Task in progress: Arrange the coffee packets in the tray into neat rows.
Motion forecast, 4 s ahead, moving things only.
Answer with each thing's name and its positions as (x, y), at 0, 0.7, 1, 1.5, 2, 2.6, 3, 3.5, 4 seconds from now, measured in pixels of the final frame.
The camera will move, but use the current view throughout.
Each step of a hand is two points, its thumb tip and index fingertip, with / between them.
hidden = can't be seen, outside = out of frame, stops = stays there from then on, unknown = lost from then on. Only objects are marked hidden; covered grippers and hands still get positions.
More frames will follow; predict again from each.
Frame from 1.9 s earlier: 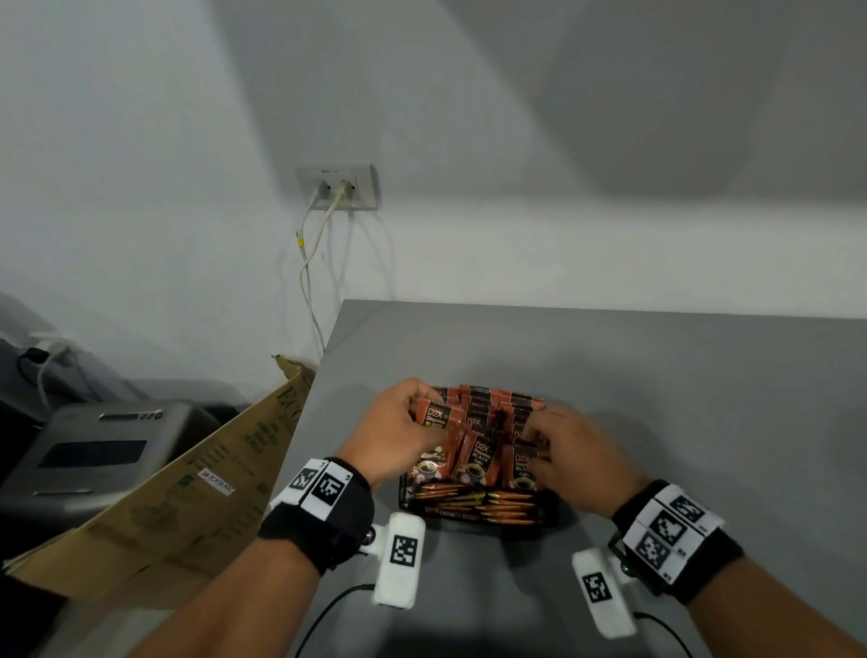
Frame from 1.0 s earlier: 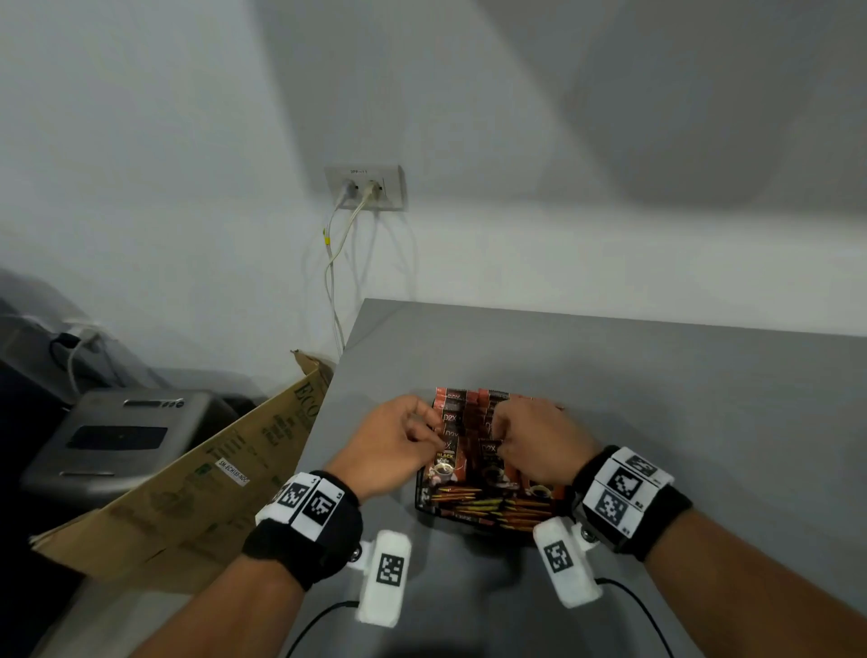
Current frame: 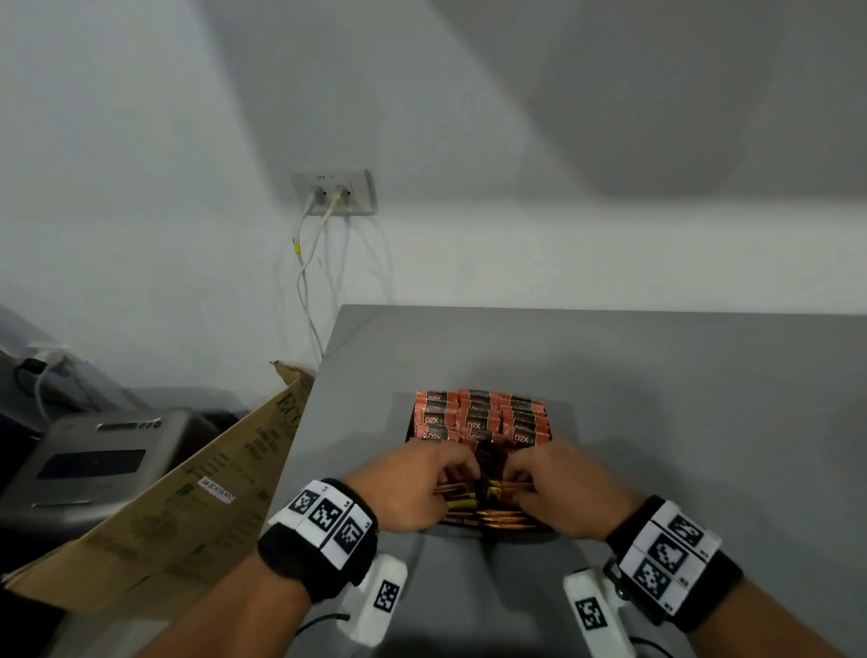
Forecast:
bunch of orange coffee packets: (458, 494) (463, 490) (450, 457) (454, 405) (461, 415) (440, 403) (425, 414) (409, 434) (441, 474)
orange and yellow coffee packet: (509, 491) (519, 483) (522, 473) (483, 406) hidden hidden hidden hidden hidden
left hand: (439, 502)/(477, 480) (447, 487)/(470, 479) (434, 448)/(446, 435) (454, 398)/(465, 380) (480, 412)/(494, 404) (468, 404)/(494, 384) (444, 424)/(452, 377) (421, 460)/(436, 416) (444, 511)/(461, 479)
right hand: (508, 491)/(502, 488) (533, 481)/(528, 482) (533, 470)/(528, 473) (496, 402)/(495, 394) (472, 434)/(477, 370) (431, 464)/(414, 340) (474, 554)/(461, 506) (460, 538)/(444, 467) (467, 525)/(455, 521)

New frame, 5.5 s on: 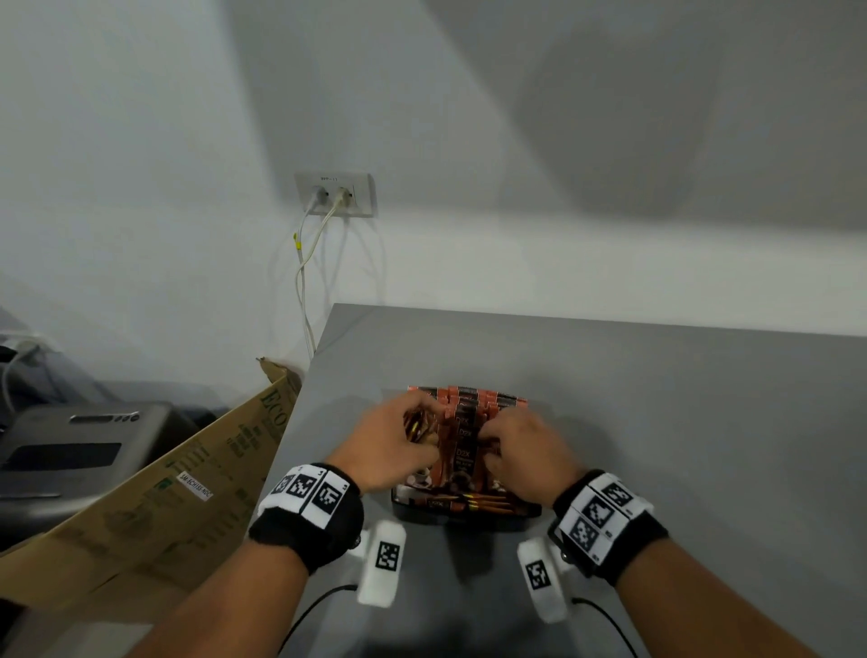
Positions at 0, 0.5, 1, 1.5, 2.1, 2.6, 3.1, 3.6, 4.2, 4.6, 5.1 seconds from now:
bunch of orange coffee packets: (423, 427) (453, 392) (463, 388) (452, 389) (454, 377) (442, 383) (430, 375) (451, 377) (429, 360) (449, 369) (461, 375)
small stack of red coffee packets: hidden hidden hidden hidden hidden (488, 385) (513, 369) (514, 365) (514, 367) (512, 371) (524, 373)
left hand: (435, 453)/(448, 416) (472, 398)/(469, 356) (473, 399)/(469, 357) (471, 383)/(462, 350) (474, 385)/(469, 339) (474, 395)/(475, 367) (454, 374)/(460, 360) (491, 398)/(491, 373) (473, 379)/(457, 342) (482, 383)/(472, 357) (500, 402)/(496, 366)
right hand: (485, 448)/(474, 437) (475, 399)/(467, 373) (491, 392)/(489, 383) (511, 410)/(492, 385) (496, 386)/(486, 383) (499, 395)/(486, 365) (512, 380)/(534, 352) (511, 372)/(516, 357) (524, 381)/(527, 355) (493, 384)/(492, 362) (510, 384)/(501, 363)

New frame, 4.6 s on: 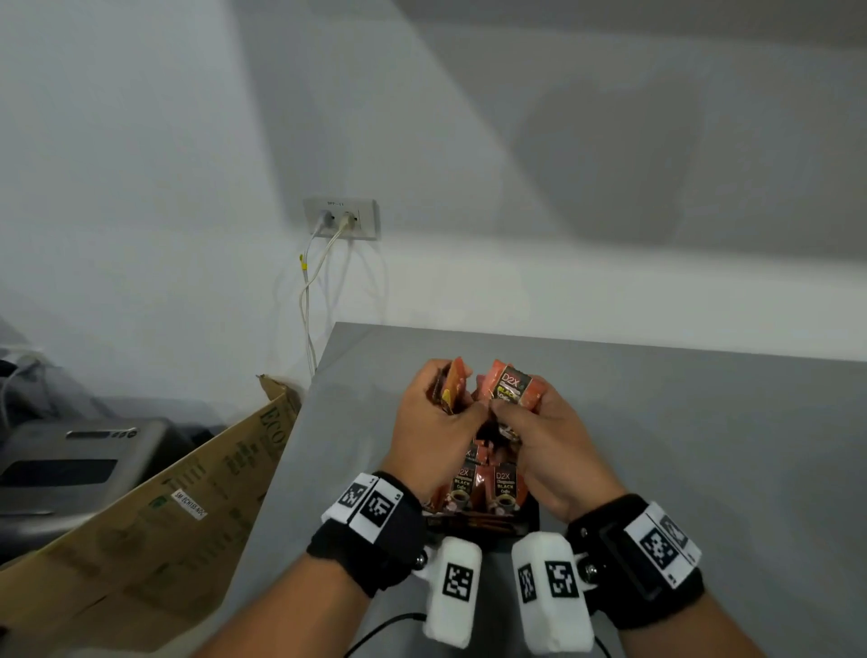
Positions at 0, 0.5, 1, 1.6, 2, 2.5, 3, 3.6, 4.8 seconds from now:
bunch of orange coffee packets: (450, 388) (461, 394) (443, 414) (440, 376) (445, 399) (450, 384) (453, 382) (453, 392) (443, 382)
small stack of red coffee packets: (511, 391) (522, 393) (535, 403) (518, 391) (533, 394) (518, 383) (514, 387) (524, 399) (507, 398)
left hand: (482, 402)/(472, 376) (499, 420)/(495, 386) (467, 370)/(496, 385) (485, 394)/(468, 352) (452, 387)/(462, 358) (464, 392)/(466, 354) (483, 402)/(473, 365) (470, 393)/(470, 367) (473, 388)/(461, 357)
right hand: (492, 403)/(491, 382) (509, 403)/(500, 383) (520, 418)/(512, 404) (514, 384)/(500, 372) (524, 392)/(515, 378) (503, 388)/(499, 367) (504, 386)/(499, 365) (520, 391)/(501, 374) (501, 394)/(481, 382)

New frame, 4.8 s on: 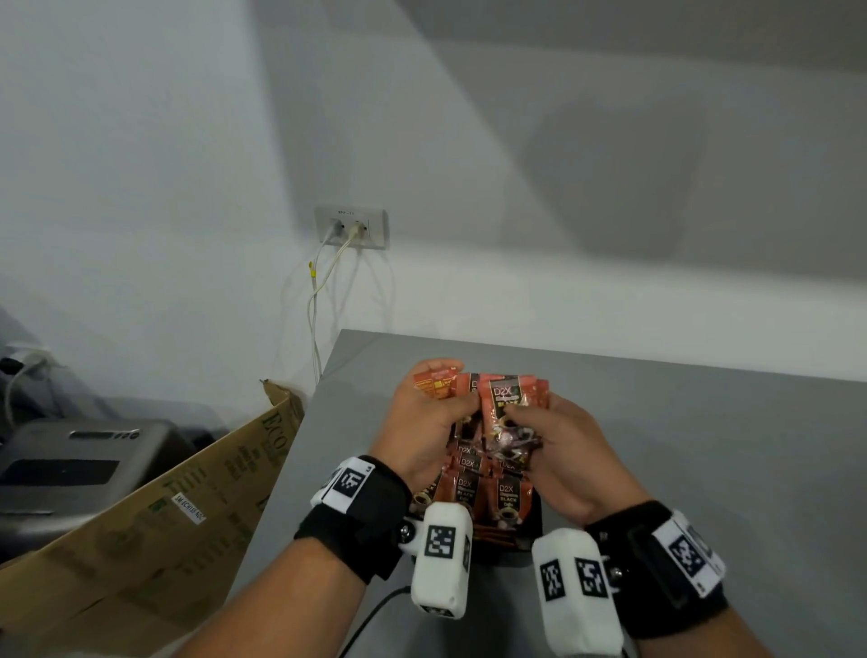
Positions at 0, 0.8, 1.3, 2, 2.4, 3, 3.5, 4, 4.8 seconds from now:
bunch of orange coffee packets: (450, 393) (485, 407) (488, 420) (469, 427) (470, 416) (431, 420) (457, 436) (407, 420) (424, 430)
left hand: (479, 399)/(468, 369) (486, 381)/(485, 398) (498, 421)/(503, 402) (488, 434)/(501, 419) (496, 431)/(487, 374) (448, 425)/(453, 393) (473, 462)/(469, 406) (433, 412)/(421, 394) (451, 455)/(447, 411)
right hand: (508, 406)/(487, 394) (515, 420)/(510, 395) (494, 422)/(474, 394) (462, 481)/(447, 377) (491, 403)/(484, 384) (522, 491)/(511, 492) (498, 433)/(494, 411) (492, 443)/(478, 446) (450, 426)/(445, 410)

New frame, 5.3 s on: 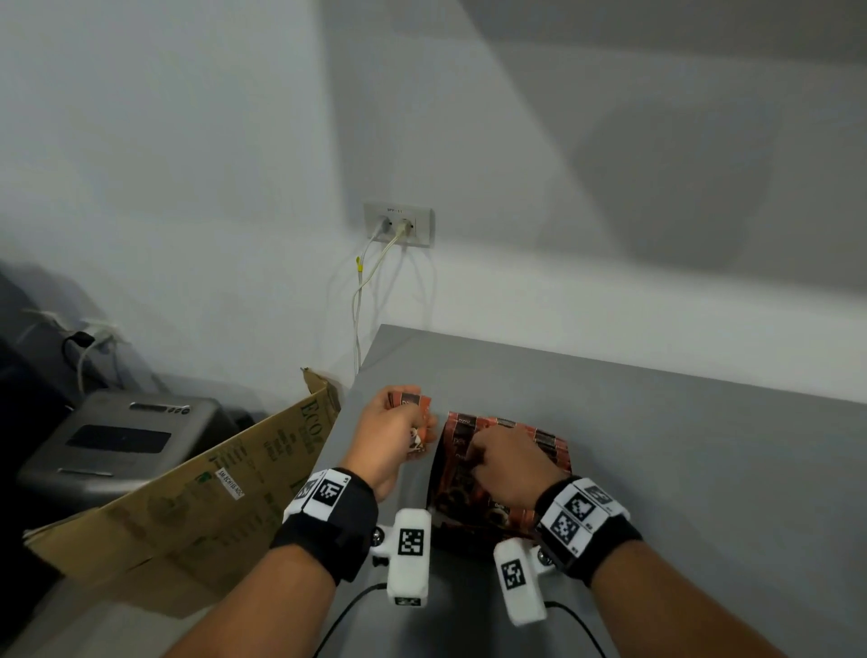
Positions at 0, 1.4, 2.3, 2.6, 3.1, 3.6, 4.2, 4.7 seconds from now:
bunch of orange coffee packets: (413, 419) (424, 429) (414, 434) (418, 437) (436, 434) (440, 437) (519, 450) (559, 487)
left hand: (421, 425)/(426, 396) (438, 438)/(436, 407) (421, 431)/(427, 410) (425, 434)/(433, 415) (460, 454)/(457, 420) (449, 445)/(458, 437) (515, 471)/(503, 437) (494, 497)/(518, 490)
right hand: (483, 464)/(467, 467) (480, 478)/(458, 477) (483, 479)/(467, 485) (489, 474)/(472, 481) (476, 444)/(466, 431) (527, 480)/(512, 480) (530, 451)/(523, 440) (579, 488)/(558, 479)

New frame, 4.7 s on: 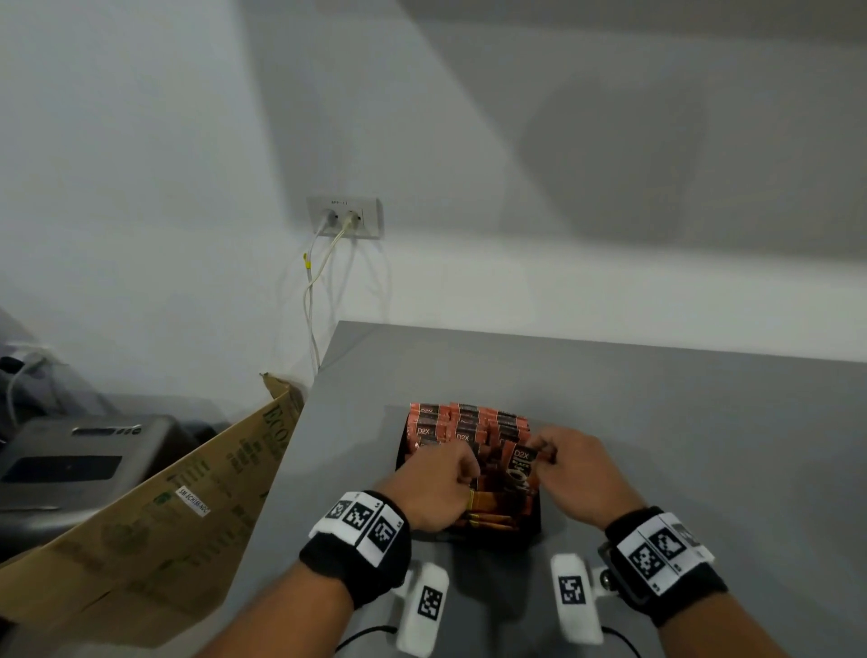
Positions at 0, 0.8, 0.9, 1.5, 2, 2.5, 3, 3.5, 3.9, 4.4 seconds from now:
bunch of orange coffee packets: hidden (473, 513) (474, 511) (470, 423) (463, 416) (495, 413) (496, 430) (457, 413) (476, 429) (486, 427)
left hand: (459, 483)/(482, 472) (442, 509)/(459, 487) (437, 508)/(456, 494) (429, 418)/(441, 396) (476, 408)/(484, 394) (497, 407)/(496, 370) (478, 356)/(521, 397) (447, 351)/(487, 380) (470, 352)/(497, 375) (498, 402)/(499, 354)
right hand: (540, 463)/(520, 458) (490, 520)/(481, 523) (490, 515)/(479, 518) (505, 425)/(494, 417) (479, 417)/(472, 406) (476, 459)/(502, 405) (483, 483)/(484, 413) (448, 464)/(460, 395) (458, 491)/(482, 418) (470, 478)/(477, 408)

